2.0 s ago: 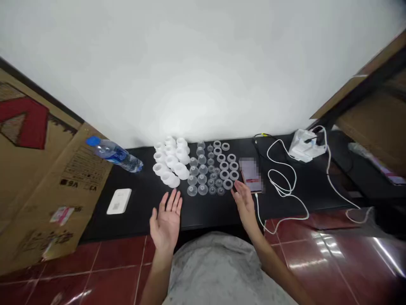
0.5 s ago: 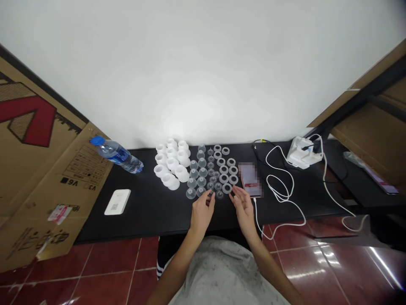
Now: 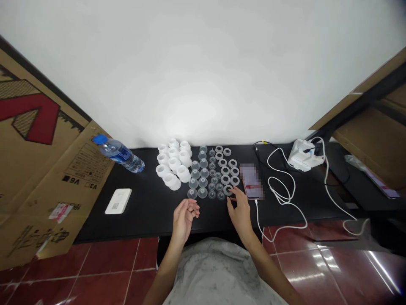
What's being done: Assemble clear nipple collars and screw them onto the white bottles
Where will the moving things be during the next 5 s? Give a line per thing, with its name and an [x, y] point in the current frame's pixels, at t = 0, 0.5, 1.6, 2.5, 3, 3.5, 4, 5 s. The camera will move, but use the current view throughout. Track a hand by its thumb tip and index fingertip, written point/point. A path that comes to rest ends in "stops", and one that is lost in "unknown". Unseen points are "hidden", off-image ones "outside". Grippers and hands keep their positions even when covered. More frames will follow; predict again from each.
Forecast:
clear collar ring: [228, 190] [230, 194] [210, 208] [203, 205] [207, 206] [211, 207] [212, 208] [213, 211]
clear silicone nipple: [221, 196] [221, 196] [221, 196] [224, 195] [217, 204] [214, 206] [214, 207] [215, 209]
left hand: [188, 201]/[195, 203] [196, 203]/[203, 206] [211, 212]/[211, 203] [205, 211]/[205, 199] [209, 212]/[207, 200] [212, 214]/[210, 202] [214, 214]/[211, 204] [213, 216]/[214, 204]
right hand: [229, 198]/[228, 191] [230, 197]/[229, 195] [216, 217]/[210, 206] [229, 197]/[227, 196] [221, 208]/[217, 203] [216, 214]/[215, 199] [219, 215]/[218, 198] [213, 214]/[216, 203]

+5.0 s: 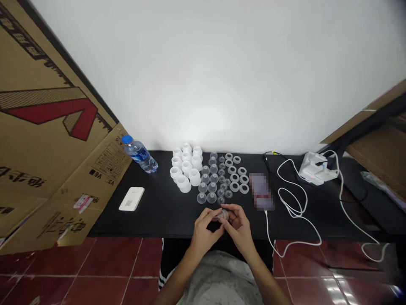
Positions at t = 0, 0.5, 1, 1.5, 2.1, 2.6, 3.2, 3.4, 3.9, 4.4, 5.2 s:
clear collar ring: [223, 216] [219, 217] [223, 216] [224, 217] [225, 215] [228, 216] [230, 212] [230, 210] [229, 210] [226, 214] [225, 213]
clear silicone nipple: [224, 215] [220, 216] [223, 215] [225, 215] [226, 214] [230, 214] [233, 210] [233, 209] [233, 210] [230, 214] [230, 213]
white baby bottle: [183, 184] [183, 184] [183, 184] [183, 184] [183, 184] [183, 184] [185, 184] [182, 189] [207, 210] [205, 212] [209, 215]
left hand: [222, 222]/[223, 210] [219, 219]/[221, 210] [224, 220]/[223, 209] [226, 221]/[223, 213] [223, 221]/[224, 209] [226, 224]/[225, 214] [190, 187]/[180, 182] [189, 189]/[178, 186] [205, 217]/[205, 207] [202, 214]/[199, 206] [206, 218]/[203, 208]
right hand: [223, 218]/[226, 208] [223, 217]/[222, 216] [227, 212]/[227, 215] [230, 212]/[229, 215] [232, 211]/[230, 213] [234, 208]/[232, 213] [238, 207]/[233, 208] [237, 206]/[233, 207] [229, 213]/[229, 204] [226, 217]/[230, 214] [226, 221]/[230, 203]

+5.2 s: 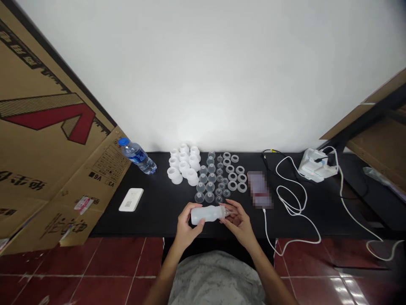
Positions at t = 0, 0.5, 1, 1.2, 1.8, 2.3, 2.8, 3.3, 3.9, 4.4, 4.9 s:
clear collar ring: [222, 212] [222, 212] [221, 218] [221, 217] [221, 216] [218, 222] [221, 217] [219, 217] [217, 216] [219, 217] [227, 212]
clear silicone nipple: [227, 212] [227, 212] [226, 219] [226, 218] [226, 217] [223, 223] [226, 219] [224, 217] [223, 216] [224, 218] [232, 209]
white baby bottle: [206, 214] [206, 211] [206, 216] [207, 215] [206, 214] [205, 216] [206, 215] [203, 217] [202, 216] [204, 218] [215, 222]
left hand: [203, 217]/[200, 208] [201, 212]/[200, 200] [200, 210]/[200, 214] [202, 213]/[201, 206] [200, 214]/[199, 203] [200, 214]/[199, 203] [202, 216]/[200, 204] [204, 214]/[202, 209] [202, 214]/[200, 208] [205, 217]/[202, 210] [215, 233]/[210, 220]
right hand: [223, 220]/[226, 202] [221, 220]/[221, 206] [219, 224]/[221, 215] [220, 218]/[219, 218] [218, 224]/[220, 208] [218, 221]/[218, 216] [217, 224]/[219, 213] [217, 228]/[220, 210] [222, 219]/[222, 213] [217, 226]/[218, 210] [227, 216]/[228, 203]

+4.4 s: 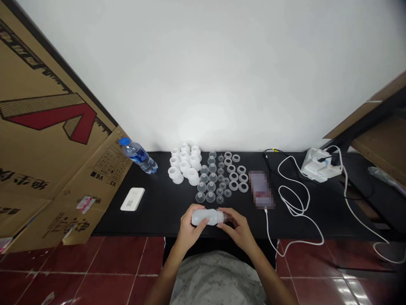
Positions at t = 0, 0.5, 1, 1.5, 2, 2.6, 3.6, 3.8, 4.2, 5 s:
clear collar ring: [220, 217] [228, 212] [197, 196] [200, 195] [207, 206] [214, 209] [213, 211] [213, 213] [215, 213] [225, 214]
clear silicone nipple: [225, 218] [233, 209] [199, 192] [203, 190] [213, 205] [219, 209] [219, 212] [219, 213] [220, 213] [231, 214]
white baby bottle: [205, 218] [216, 222] [194, 208] [190, 207] [192, 210] [199, 211] [198, 213] [198, 214] [200, 214] [210, 217]
clear dome cap: [210, 197] [210, 197] [210, 197] [210, 210] [228, 207] [221, 210] [220, 212] [220, 213] [221, 213] [232, 214]
left hand: [206, 217]/[203, 209] [216, 233]/[211, 220] [197, 212]/[193, 203] [190, 211]/[186, 204] [187, 211]/[185, 203] [195, 212]/[193, 204] [194, 210]/[193, 205] [195, 211]/[195, 206] [196, 212]/[195, 206] [210, 221]/[209, 209]
right hand: [218, 226]/[219, 210] [228, 217]/[229, 203] [221, 211]/[215, 201] [213, 215]/[207, 211] [236, 206]/[234, 203] [227, 213]/[226, 207] [224, 217]/[224, 211] [223, 218]/[224, 214] [224, 217]/[224, 212] [220, 223]/[223, 208]

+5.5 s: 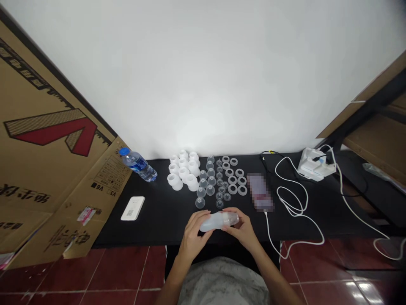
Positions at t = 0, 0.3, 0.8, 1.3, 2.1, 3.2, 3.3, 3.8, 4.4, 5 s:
clear collar ring: [226, 219] [225, 216] [173, 201] [169, 189] stops
clear silicone nipple: [232, 219] [228, 214] [171, 200] [167, 188] stops
white baby bottle: [212, 222] [214, 224] [177, 203] [173, 193] stops
clear dome cap: [233, 219] [229, 214] [171, 200] [167, 188] stops
clear collar ring: [232, 189] [232, 189] [232, 189] [232, 189] [232, 189] [223, 215] [220, 216] [210, 210] [216, 212] [218, 211]
clear silicone nipple: [219, 203] [219, 203] [219, 203] [219, 203] [219, 203] [219, 203] [219, 203] [219, 203] [218, 211] [219, 210]
left hand: [211, 226]/[212, 216] [213, 230]/[211, 215] [183, 205]/[176, 201] [181, 206]/[168, 200] [216, 213]/[219, 206] [219, 226]/[225, 213] [217, 222]/[220, 213] [212, 215]/[212, 215] [218, 217]/[213, 207] [218, 217]/[217, 207]
right hand: [222, 227]/[224, 212] [237, 216]/[227, 211] [229, 212]/[225, 215] [229, 212]/[225, 215] [237, 200]/[236, 195] [223, 222]/[222, 224] [221, 218]/[218, 215] [221, 206]/[217, 203] [221, 215]/[218, 209] [224, 218]/[221, 201]

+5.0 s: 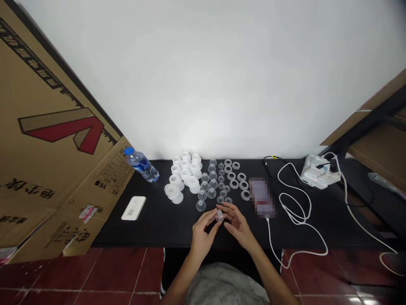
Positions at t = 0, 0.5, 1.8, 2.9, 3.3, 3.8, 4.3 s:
white baby bottle: [193, 185] [193, 185] [193, 185] [194, 185] [194, 197] [201, 219] [207, 221]
left hand: [220, 221]/[219, 212] [221, 224]/[222, 214] [219, 226]/[210, 213] [196, 191]/[191, 178] [192, 208]/[195, 205] [199, 211]/[198, 207] [215, 225]/[212, 214]
right hand: [225, 223]/[223, 205] [224, 227]/[222, 204] [222, 220]/[219, 216] [222, 216]/[222, 216] [221, 216]/[220, 216] [230, 210]/[228, 211] [228, 212]/[226, 214]

